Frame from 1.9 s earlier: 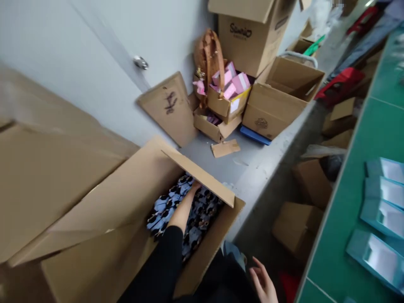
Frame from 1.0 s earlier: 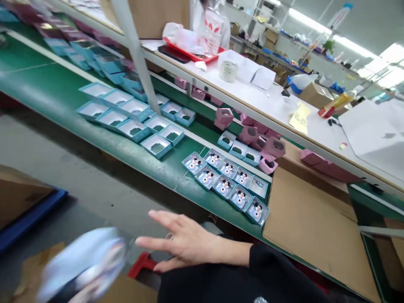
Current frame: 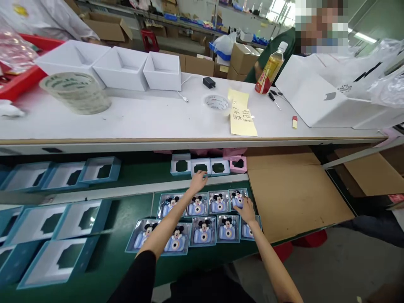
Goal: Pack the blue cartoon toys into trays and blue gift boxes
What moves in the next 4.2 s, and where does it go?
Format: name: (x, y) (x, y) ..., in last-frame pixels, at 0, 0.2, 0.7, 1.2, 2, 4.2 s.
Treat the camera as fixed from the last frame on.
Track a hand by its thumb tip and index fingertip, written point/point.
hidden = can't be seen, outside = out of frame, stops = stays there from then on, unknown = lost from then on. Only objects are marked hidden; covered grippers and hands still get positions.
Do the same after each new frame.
blue Mickey toy camera: (237, 199) (237, 199) (238, 198) (261, 193) (293, 186) (293, 186)
blue window box lid: (219, 167) (219, 165) (200, 162) (248, 195) (246, 194) (291, 187)
left hand: (207, 177)/(208, 175) (217, 173)/(218, 174) (187, 166)/(184, 171) (242, 202)/(244, 205) (239, 200)/(234, 184) (203, 169)/(207, 174)
right hand: (236, 205)/(241, 199) (238, 205)/(240, 201) (237, 201)/(237, 195) (265, 199)/(256, 193) (258, 195)/(253, 196) unknown

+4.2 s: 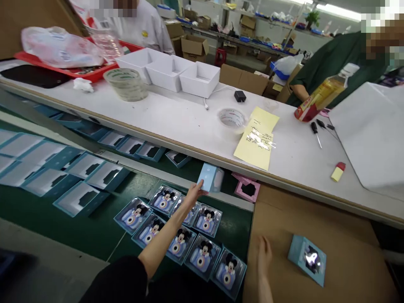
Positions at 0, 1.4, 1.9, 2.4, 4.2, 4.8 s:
blue box tray with Mickey toy: (229, 272) (237, 269) (241, 233) (241, 222) (310, 261) (310, 261)
blue window box lid: (211, 178) (240, 265) (242, 230) (242, 219) (299, 256) (299, 256)
blue window box lid: (177, 157) (177, 157) (177, 157) (177, 157) (204, 217) (215, 232)

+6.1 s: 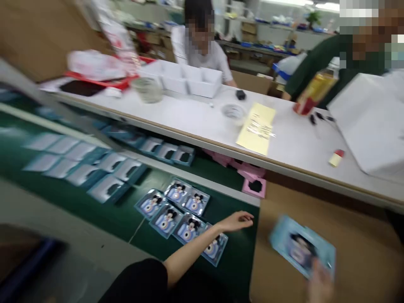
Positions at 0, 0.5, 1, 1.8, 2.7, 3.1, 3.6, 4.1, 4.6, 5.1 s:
blue box tray with Mickey toy: (214, 247) (214, 247) (214, 247) (231, 246) hidden hidden (352, 260) stops
blue box tray with Mickey toy: (196, 202) (196, 202) (196, 202) (196, 202) (196, 202) (196, 202) (195, 201) (225, 214) (224, 220) (221, 229)
blue window box lid: (184, 155) (175, 153) (189, 197) (231, 245) (297, 250) (339, 253) stops
blue window box lid: (167, 151) (167, 151) (167, 151) (167, 151) (167, 151) (177, 156) (209, 209) (227, 217) (224, 219) (220, 225)
left hand: (247, 222)/(250, 217) (189, 160)/(186, 162) (180, 200)/(179, 205) (224, 223)/(222, 230) (230, 213)/(233, 209) (187, 162)/(186, 165) (195, 203)/(197, 193) (221, 204)/(224, 196) unknown

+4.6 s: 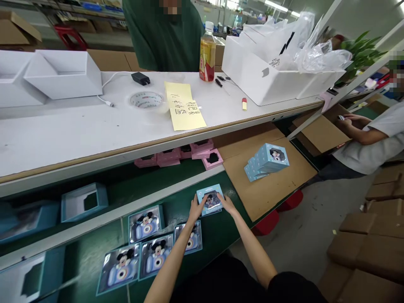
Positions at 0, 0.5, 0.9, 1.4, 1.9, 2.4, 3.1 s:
blue box tray with Mickey toy: (211, 201) (213, 209) (211, 203) (210, 200) hidden hidden hidden
blue window box lid: (210, 199) (212, 206) (210, 200) (209, 196) (229, 181) (260, 158) (260, 158)
blue window box lid: (84, 202) (84, 202) (84, 202) (84, 202) (84, 202) (133, 188) (205, 230)

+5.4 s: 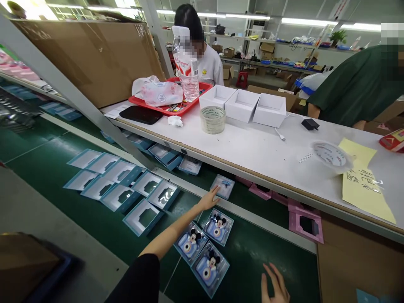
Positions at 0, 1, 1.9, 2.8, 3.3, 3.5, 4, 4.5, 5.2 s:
blue box tray with Mickey toy: (218, 226) (218, 226) (218, 226) (264, 287) (261, 279) (291, 294) outside stops
blue box tray with Mickey toy: (210, 268) (210, 268) (210, 268) (210, 268) (210, 268) (210, 268) (210, 268) (214, 265) (244, 264)
blue window box lid: (163, 194) (163, 194) (221, 272) (263, 284) (256, 273) (281, 281) (343, 293) stops
blue window box lid: (143, 217) (143, 217) (143, 217) (143, 217) (143, 217) (143, 217) (143, 217) (143, 217) (177, 216)
blue box base with accessories: (222, 186) (241, 190) (241, 190) (241, 190) (241, 190) (241, 190) (241, 190) (252, 198) (264, 207)
left hand: (218, 195)/(218, 186) (190, 184)/(189, 181) (226, 243)/(220, 250) (263, 269)/(257, 260) (259, 265)/(254, 257) (283, 279)/(279, 272) (215, 226)/(217, 222) (251, 223)/(251, 211) (172, 228)/(174, 230)

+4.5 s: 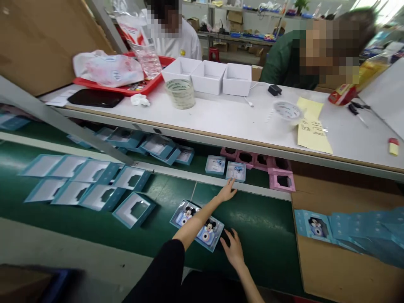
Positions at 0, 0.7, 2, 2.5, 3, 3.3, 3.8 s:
blue box tray with Mickey toy: (209, 231) (234, 222) (244, 225) (334, 240) (324, 233) stops
blue box tray with Mickey toy: (186, 215) (186, 215) (186, 215) (186, 215) (186, 215) (184, 216) (231, 242)
blue window box lid: (134, 210) (165, 199) (245, 223) (332, 240) (320, 232) stops
blue window box lid: (132, 178) (132, 178) (132, 178) (132, 178) (186, 191) (206, 223) (232, 240)
blue box base with accessories: (235, 172) (244, 174) stops
left hand: (235, 190)/(235, 181) (161, 208)/(164, 210) (239, 219)/(234, 213) (178, 205)/(176, 200) (170, 193)/(173, 199) (182, 209)/(183, 207) (222, 231)/(222, 224)
right hand: (222, 237)/(223, 230) (242, 219)/(250, 212) (253, 223)/(253, 221) (333, 252)/(337, 252) (220, 225)/(220, 218) (210, 221)/(212, 217) (239, 237)/(243, 231)

